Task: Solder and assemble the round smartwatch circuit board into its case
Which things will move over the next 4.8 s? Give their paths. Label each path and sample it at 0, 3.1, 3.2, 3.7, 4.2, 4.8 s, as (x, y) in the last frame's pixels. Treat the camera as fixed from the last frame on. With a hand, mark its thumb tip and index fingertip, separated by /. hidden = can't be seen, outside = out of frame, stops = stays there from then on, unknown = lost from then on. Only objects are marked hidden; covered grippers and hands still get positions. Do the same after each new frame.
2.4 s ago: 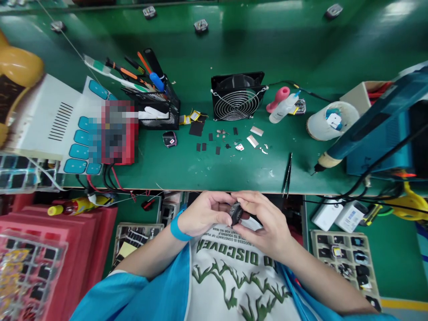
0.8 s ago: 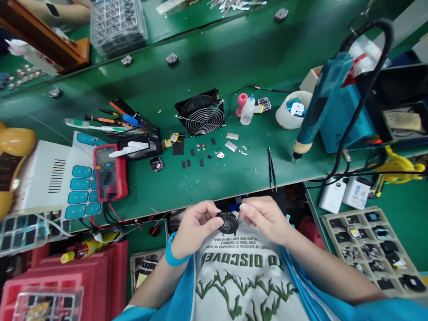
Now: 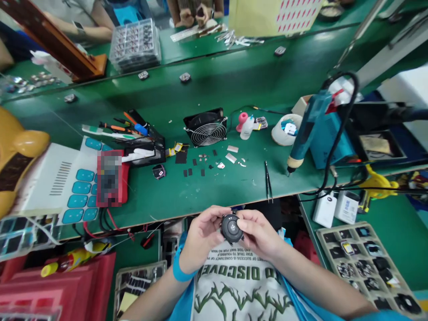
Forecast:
round black smartwatch case: (231, 228) (257, 219) (253, 217) (239, 208) (225, 198) (249, 205)
black tweezers: (268, 182) (268, 182) (268, 182) (271, 174) (274, 165) (315, 201)
left hand: (225, 238)/(229, 214) (255, 231)/(259, 214) (243, 222)/(243, 213) unknown
right hand: (239, 220)/(245, 233) (257, 238)/(253, 220) unknown

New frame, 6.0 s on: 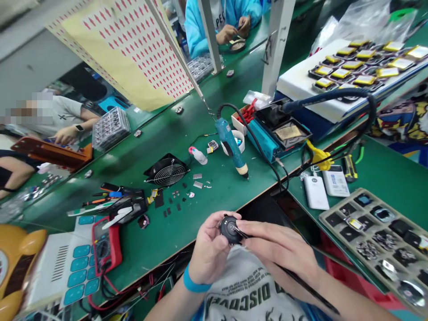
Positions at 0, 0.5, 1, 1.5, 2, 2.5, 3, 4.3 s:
round black smartwatch case: (231, 230) (227, 232) (219, 236) (210, 240) (190, 258) stops
black tweezers: (288, 271) (279, 269) (283, 213) (269, 233) (205, 254) (206, 268) (212, 279) (211, 276)
right hand: (258, 250)/(247, 248) (252, 247)/(242, 247) (245, 218)/(243, 212) (246, 244)/(242, 238) (217, 261)/(206, 262) (215, 269)/(200, 265) (219, 271)/(204, 258) (220, 271)/(202, 272)

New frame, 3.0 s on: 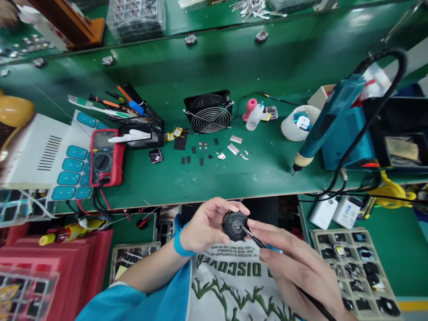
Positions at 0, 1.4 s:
left hand: (235, 247)/(235, 214) (239, 257)/(235, 217)
right hand: (264, 255)/(255, 237) (268, 257)/(259, 254)

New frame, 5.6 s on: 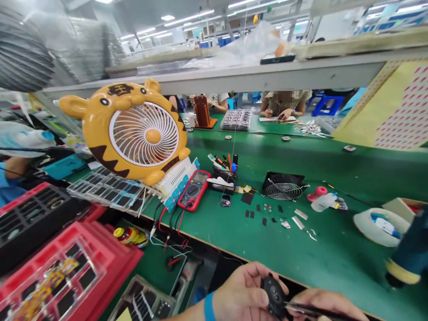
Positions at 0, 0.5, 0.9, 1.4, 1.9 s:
round black smartwatch case: (274, 296) (287, 286) (304, 260) (273, 224) (280, 230)
black tweezers: hidden hidden hidden (314, 214) (327, 230)
left hand: (270, 305)/(275, 278) (286, 305)/(288, 286) (295, 259)/(302, 250) (264, 218)/(278, 223) (271, 226)/(285, 227)

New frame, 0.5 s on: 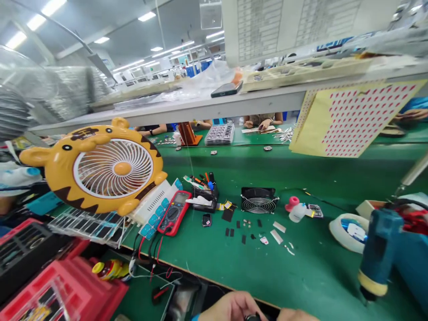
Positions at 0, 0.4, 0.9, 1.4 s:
round black smartwatch case: (253, 318) (266, 287) (238, 248) (244, 255)
black tweezers: hidden hidden (269, 236) (279, 252)
left hand: outside/(257, 317) (254, 287)/(269, 273) (228, 244)/(246, 246) (234, 251)/(251, 249)

